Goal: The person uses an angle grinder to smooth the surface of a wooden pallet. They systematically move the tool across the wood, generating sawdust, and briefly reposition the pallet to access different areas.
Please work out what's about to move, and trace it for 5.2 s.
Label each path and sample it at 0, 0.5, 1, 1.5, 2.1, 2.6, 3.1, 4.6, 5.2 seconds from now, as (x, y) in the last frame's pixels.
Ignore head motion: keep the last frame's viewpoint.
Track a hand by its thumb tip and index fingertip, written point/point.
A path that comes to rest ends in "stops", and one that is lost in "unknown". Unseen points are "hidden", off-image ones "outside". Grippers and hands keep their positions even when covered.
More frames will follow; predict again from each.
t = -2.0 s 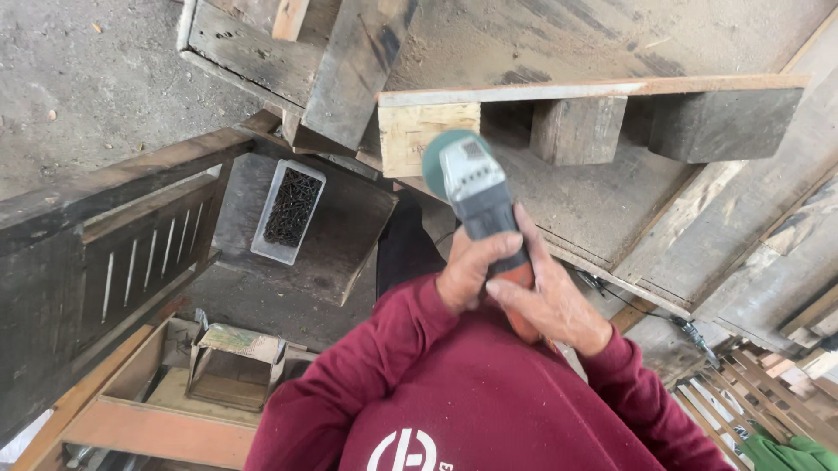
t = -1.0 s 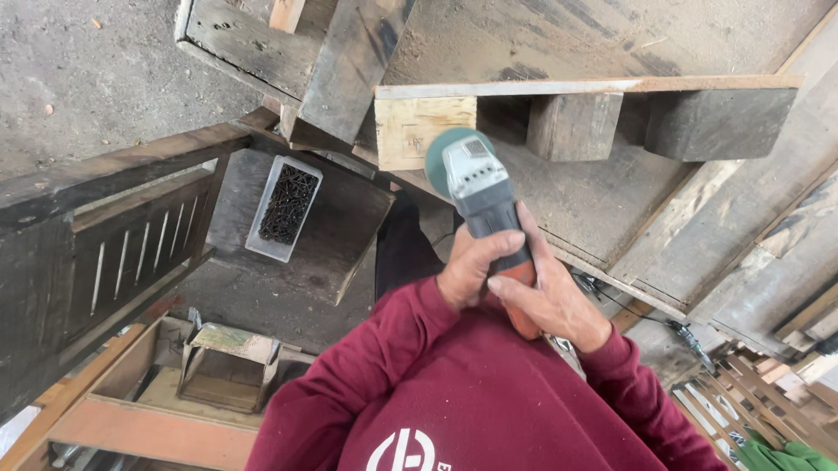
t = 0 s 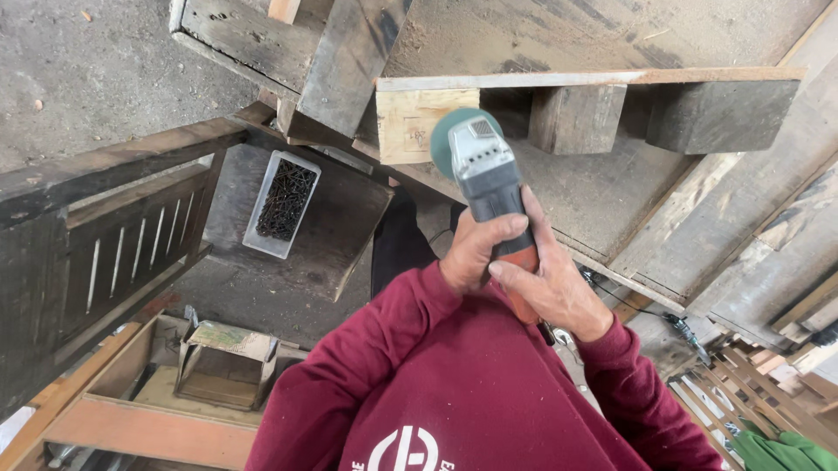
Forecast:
angle grinder with green disc: (494, 196) (484, 208) (484, 208) (445, 190) (429, 183) (447, 180) (496, 175) (487, 221) (454, 227)
left hand: (516, 226)/(525, 212) (504, 223)/(510, 201) (504, 222)/(513, 205) (467, 217)/(479, 204) (454, 211)/(467, 196) (467, 203)/(477, 184) (514, 198)/(527, 175) (506, 245)/(523, 231) (476, 249)/(482, 232)
right hand: (503, 273)/(531, 198) (489, 271)/(514, 192) (487, 268)/(519, 188) (455, 265)/(482, 184) (442, 259)/(467, 178) (458, 252)/(484, 173) (492, 252)/(532, 165) (485, 289)/(521, 213) (465, 297)/(487, 218)

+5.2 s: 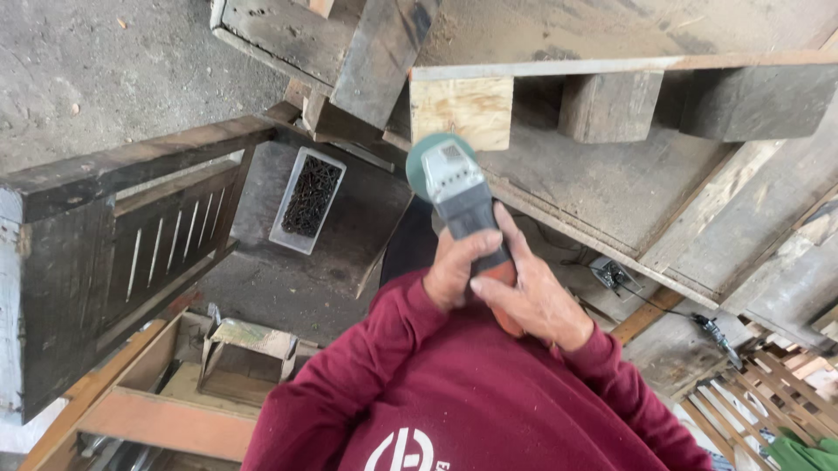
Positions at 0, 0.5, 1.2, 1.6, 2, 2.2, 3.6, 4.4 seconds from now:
angle grinder with green disc: (469, 216) (490, 225) (581, 226) (642, 212) (631, 220) (642, 224) (640, 179) (644, 176)
left hand: (491, 238)/(498, 221) (509, 239)/(517, 220) (602, 246)/(605, 230) (665, 232)/(662, 218) (658, 244)/(655, 226) (662, 247)/(657, 226) (665, 205)/(657, 191) (681, 188)/(668, 177)
right hand: (480, 286)/(503, 208) (495, 290)/(517, 209) (577, 294)/(617, 217) (638, 281)/(676, 208) (628, 289)/(668, 216) (632, 285)/(674, 218) (635, 269)/(672, 192) (652, 257)/(669, 192)

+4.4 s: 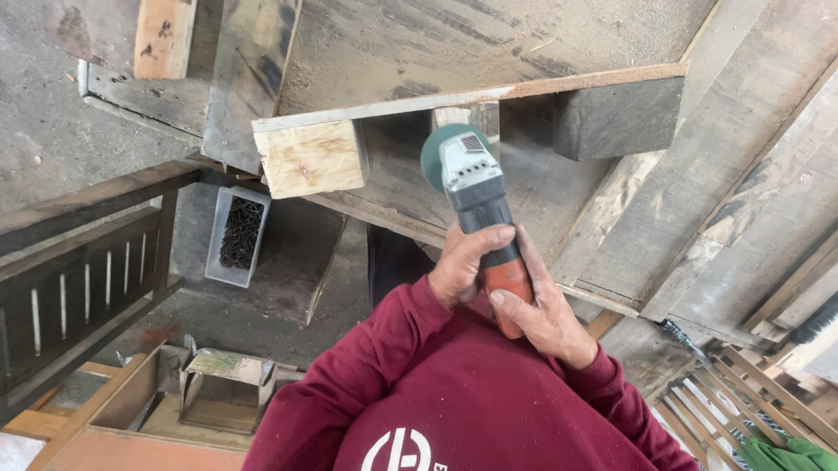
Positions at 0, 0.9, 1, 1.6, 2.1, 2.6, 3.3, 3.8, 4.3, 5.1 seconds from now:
angle grinder with green disc: (481, 208) (517, 186) (518, 200) (499, 176) (472, 176) (533, 172) (559, 163) (587, 161) (622, 155) (689, 147)
left hand: (503, 220)/(505, 207) (540, 218)/(543, 215) (539, 222)/(540, 216) (522, 203)/(526, 194) (490, 196)/(498, 187) (551, 195)/(559, 185) (578, 187)/(583, 178) (609, 184)/(610, 176) (644, 181)/(644, 172) (715, 171)/(709, 167)
right hand: (494, 287)/(517, 218) (531, 279)/(555, 219) (529, 285)/(552, 222) (515, 267)/(539, 198) (482, 266)/(510, 192) (535, 260)/(570, 189) (567, 248)/(598, 181) (594, 248)/(628, 179) (623, 243)/(660, 177) (682, 234)/(722, 168)

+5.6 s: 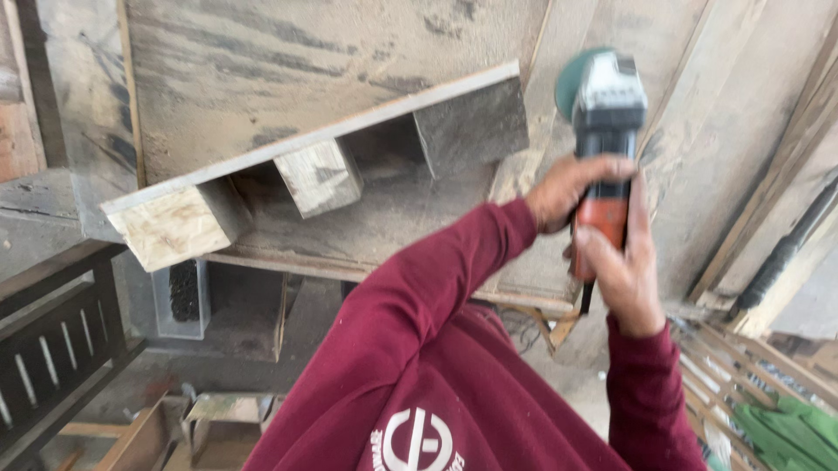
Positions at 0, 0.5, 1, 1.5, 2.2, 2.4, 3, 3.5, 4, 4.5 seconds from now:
angle grinder with green disc: (608, 141) (451, 241) (389, 264) (364, 275) (342, 262) (343, 277) (355, 277) (372, 277) (400, 266) (390, 273)
left hand: (627, 163)/(633, 165) (468, 273)/(475, 249) (401, 291)/(414, 270) (375, 304)/(390, 280) (357, 286)/(371, 266) (356, 298)/(373, 273) (368, 311)/(387, 284) (386, 303)/(399, 279) (410, 292)/(421, 266) (402, 296)/(414, 273)
right hand: (583, 234)/(635, 170) (434, 314)/(481, 242) (388, 338)/(425, 265) (369, 353)/(402, 276) (354, 341)/(385, 259) (356, 354)/(383, 268) (368, 356)/(398, 278) (379, 349)/(409, 274) (396, 335)/(435, 263) (395, 335)/(424, 263)

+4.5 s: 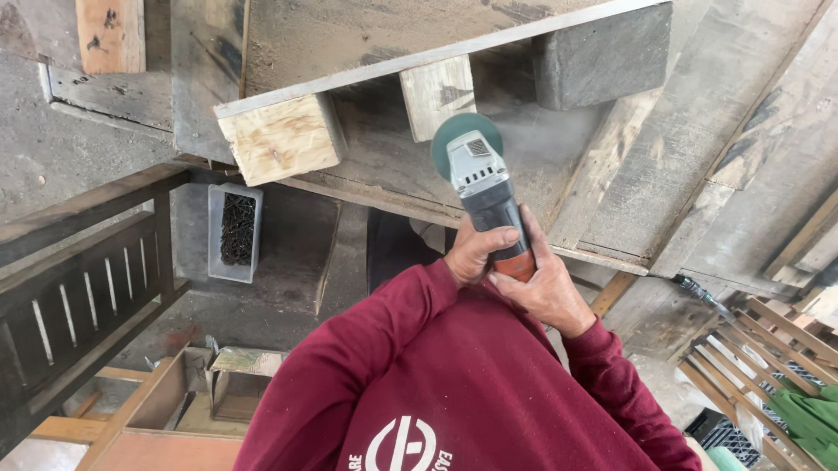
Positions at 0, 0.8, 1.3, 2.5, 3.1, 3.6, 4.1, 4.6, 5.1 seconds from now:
angle grinder with green disc: (492, 209) (499, 184) (489, 180) (515, 204) (552, 204) (490, 208) (523, 159) (596, 84) (658, 74)
left hand: (511, 232)/(516, 211) (520, 211)/(522, 193) (511, 202)/(517, 184) (543, 225)/(547, 209) (579, 233)/(580, 212) (519, 231)/(518, 208) (549, 182)/(555, 164) (631, 107)/(626, 100) (692, 97)/(677, 90)
right hand: (494, 277)/(529, 202) (499, 267)/(537, 192) (498, 264)/(531, 184) (524, 287)/(553, 203) (550, 287)/(584, 203) (511, 289)/(522, 197) (544, 251)/(562, 159) (589, 184)/(639, 97) (642, 169)/(700, 84)

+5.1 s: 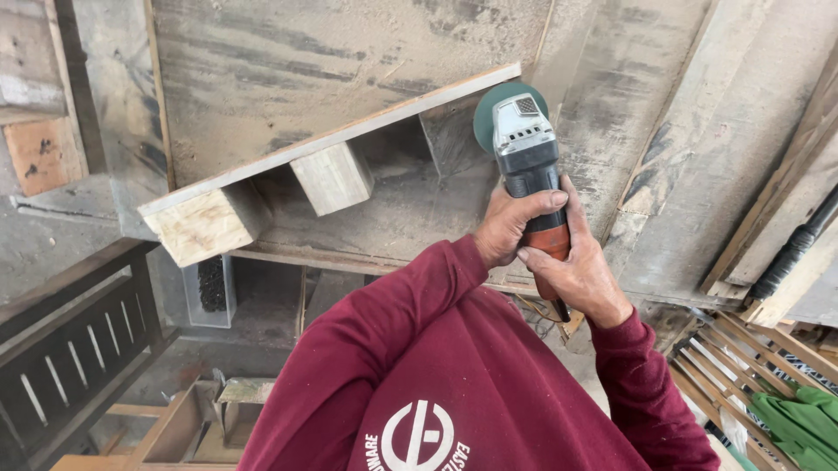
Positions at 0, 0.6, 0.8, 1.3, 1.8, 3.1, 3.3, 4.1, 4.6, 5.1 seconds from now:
angle grinder with green disc: (530, 171) (500, 173) (519, 161) (551, 141) (554, 156) (477, 216) (477, 214) (481, 258) (481, 229) (486, 241)
left hand: (555, 195)/(552, 180) (528, 195)/(527, 177) (548, 180)/(546, 166) (579, 163)/(579, 152) (580, 177)/(579, 166) (503, 236)/(503, 217) (503, 239)/(503, 220) (507, 274)/(506, 250) (508, 266)/(510, 245) (512, 266)/(513, 243)
right hand: (523, 254)/(568, 176) (510, 254)/(542, 175) (521, 240)/(563, 158) (550, 222)/(592, 143) (545, 237)/(595, 163) (482, 294)/(516, 214) (482, 294)/(520, 218) (483, 328)/(514, 247) (493, 314)/(522, 237) (493, 319)/(526, 238)

